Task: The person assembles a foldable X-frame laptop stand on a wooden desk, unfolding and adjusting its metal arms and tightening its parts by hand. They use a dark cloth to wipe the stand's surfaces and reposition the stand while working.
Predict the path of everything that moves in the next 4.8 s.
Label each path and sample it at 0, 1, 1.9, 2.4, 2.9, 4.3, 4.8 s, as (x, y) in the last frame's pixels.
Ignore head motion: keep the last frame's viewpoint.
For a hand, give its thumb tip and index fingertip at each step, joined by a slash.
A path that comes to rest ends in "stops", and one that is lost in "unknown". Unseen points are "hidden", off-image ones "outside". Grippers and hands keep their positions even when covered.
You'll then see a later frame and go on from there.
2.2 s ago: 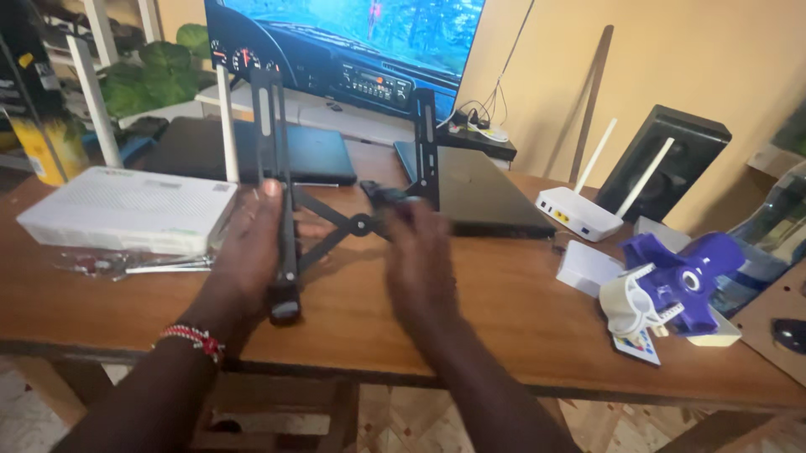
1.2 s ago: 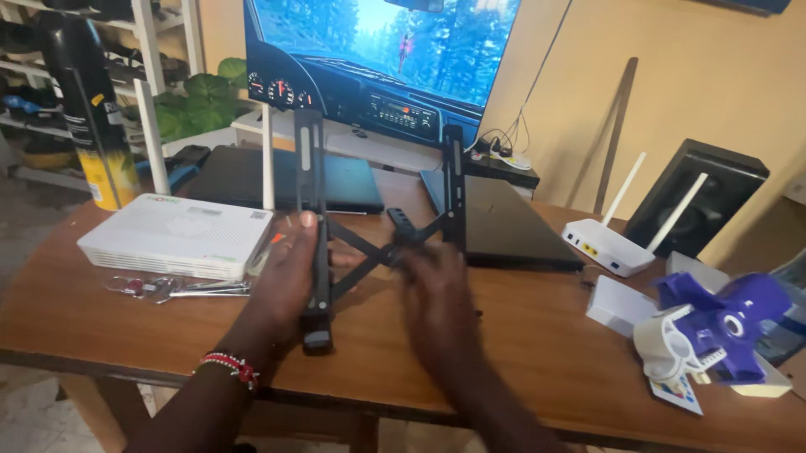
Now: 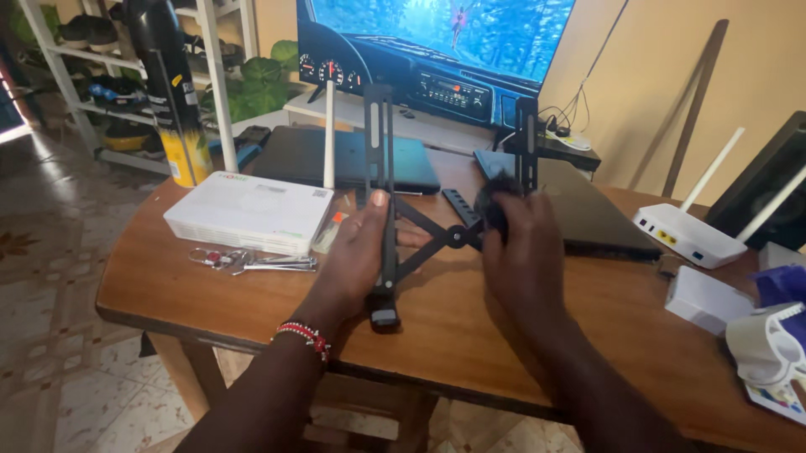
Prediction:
black folding laptop stand: (456, 237) (464, 239) (463, 229) (454, 241) (462, 249) (455, 222) (465, 215)
dark cloth: (497, 205) (395, 287) (418, 239) (455, 296) (577, 233) (552, 225) (600, 216)
left hand: (379, 189)/(411, 220) (352, 183)/(420, 204) (360, 200)/(412, 222) (362, 201)/(398, 216) (404, 214)/(347, 190) (407, 200)/(382, 175) (536, 214)/(528, 206)
right hand: (486, 222)/(488, 193) (416, 327)/(384, 297) (430, 240)/(400, 202) (476, 296)/(447, 254) (548, 251)/(574, 214) (520, 247)/(551, 205) (572, 241)/(612, 196)

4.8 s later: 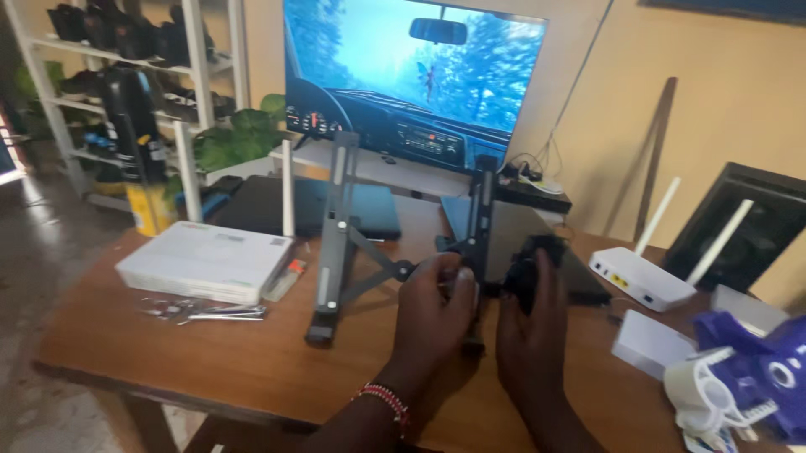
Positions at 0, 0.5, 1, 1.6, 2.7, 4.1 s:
dark cloth: (531, 268) (502, 255) (483, 296) (466, 240) (478, 232) (479, 287)
left hand: (467, 268)/(464, 260) (463, 273)/(467, 236) (470, 310)/(458, 237) (486, 333)/(457, 248) (486, 337)/(455, 278) (474, 318)/(450, 247)
right hand: (508, 293)/(541, 249) (488, 287)/(509, 241) (489, 322)/(467, 292) (471, 258)/(465, 214) (477, 250)/(478, 225) (475, 292)/(475, 275)

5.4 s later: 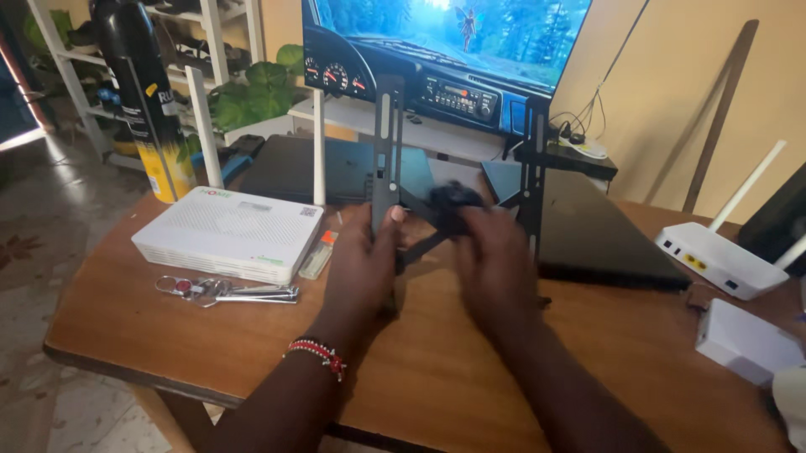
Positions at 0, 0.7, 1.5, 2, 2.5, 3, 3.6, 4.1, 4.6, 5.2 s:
dark cloth: (455, 206) (498, 213) (422, 226) (426, 226) (420, 226) (416, 235) (421, 242) (431, 234) (428, 239) (477, 221)
right hand: (466, 237)/(462, 206) (502, 236)/(502, 211) (429, 271)/(425, 244) (430, 267)/(435, 247) (431, 268)/(425, 247) (427, 276)/(420, 256) (439, 276)/(428, 263) (447, 268)/(442, 251) (451, 269)/(439, 260) (479, 254)/(470, 239)

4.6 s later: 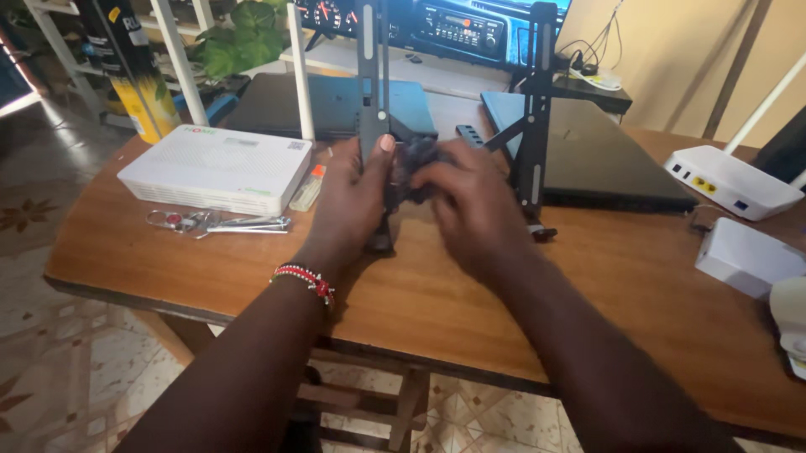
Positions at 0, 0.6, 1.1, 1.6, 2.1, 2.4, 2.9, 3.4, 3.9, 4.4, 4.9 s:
dark cloth: (413, 167) (464, 147) (439, 155) (401, 172) (435, 160) (412, 72) (372, 200) (366, 200) (364, 175) (364, 164) (403, 158)
left hand: (390, 137)/(402, 149) (385, 141)/(394, 158) (384, 139)/(393, 155) (374, 136)/(388, 157) (326, 117)/(375, 133) (318, 118)/(352, 112) (312, 110)/(370, 111) (307, 110)/(369, 104) (307, 112)/(363, 112) (296, 108)/(368, 115) (375, 138)/(356, 110)
right hand: (438, 198)/(425, 188) (467, 182)/(457, 166) (448, 189)/(443, 176) (423, 198)/(412, 185) (423, 205)/(414, 158) (424, 159)/(419, 81) (405, 220)/(385, 199) (383, 240)/(371, 230) (356, 230)/(354, 216) (368, 208)/(355, 186) (432, 193)/(411, 176)

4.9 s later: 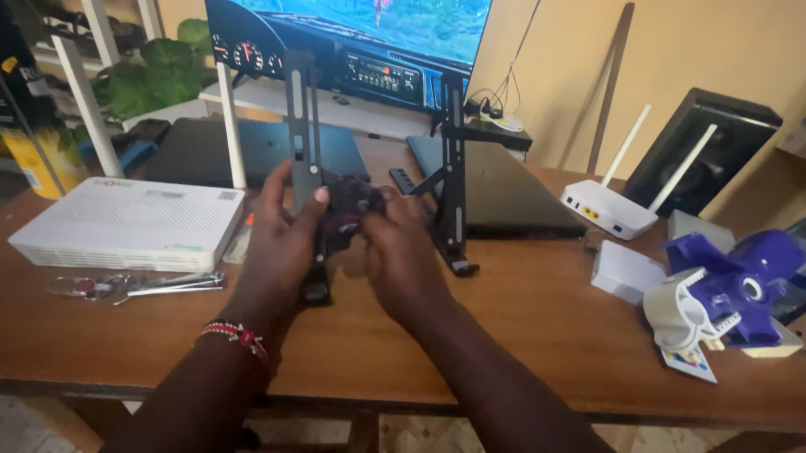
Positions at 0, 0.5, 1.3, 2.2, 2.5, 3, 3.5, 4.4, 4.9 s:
black folding laptop stand: (388, 210) (383, 216) (391, 218) (389, 239) (388, 248) (383, 256) (382, 246) (385, 231) (376, 234)
dark cloth: (350, 209) (463, 213) (486, 205) (474, 235) (470, 234) (462, 205) (462, 204) (472, 202) (458, 217)
left hand: (324, 192)/(303, 164) (326, 203)/(296, 186) (324, 195)/(287, 143) (308, 185)/(309, 167) (317, 195)/(288, 161) (317, 222)/(309, 209) (315, 213)/(302, 181) (308, 188)/(295, 149) (307, 197)/(306, 183)
right hand: (378, 239)/(358, 224) (453, 235)/(457, 236) (484, 186)/(454, 194) (477, 184)/(452, 199) (467, 192)/(450, 199) (445, 228)/(439, 211) (432, 225)/(440, 201) (452, 197)/(452, 176) (435, 215)/(436, 194)

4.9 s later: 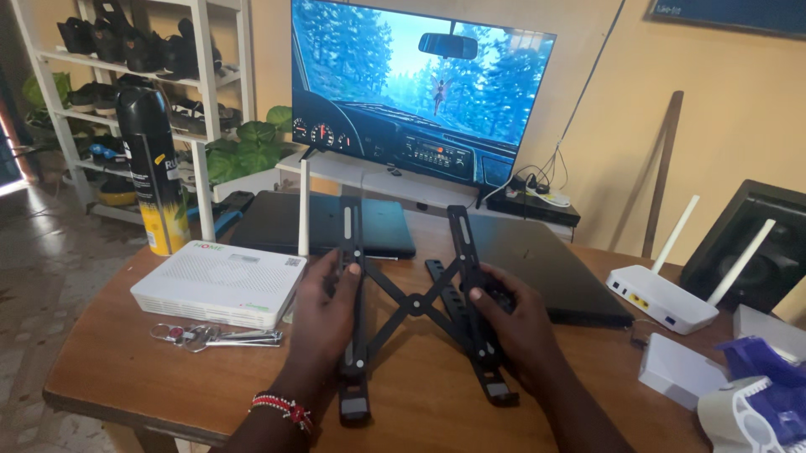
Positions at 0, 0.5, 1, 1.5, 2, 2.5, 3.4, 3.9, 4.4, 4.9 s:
black folding laptop stand: (416, 305) (415, 305) (419, 325) (422, 331) (430, 359) (416, 343) (403, 328) (398, 339) (391, 335) (397, 330)
dark cloth: (495, 292) (498, 293) (504, 301) (516, 292) (466, 301) (419, 320) (454, 291) (447, 296) (429, 306) (400, 310)
left hand: (356, 267)/(356, 253) (347, 264)/(356, 244) (363, 298)/(357, 280) (364, 307)/(359, 296) (387, 312)/(378, 287) (396, 308)/(396, 303) (423, 386)/(378, 320) (375, 382)/(384, 336) (382, 342)/(364, 333) (390, 363)/(351, 303)
right hand: (473, 290)/(474, 268) (473, 291)/(468, 278) (496, 292)/(495, 280) (504, 296)/(520, 281) (447, 316)/(455, 287) (415, 343)/(405, 317) (453, 300)/(453, 297) (448, 311)/(455, 296) (412, 335)/(423, 310) (399, 344)/(396, 339)

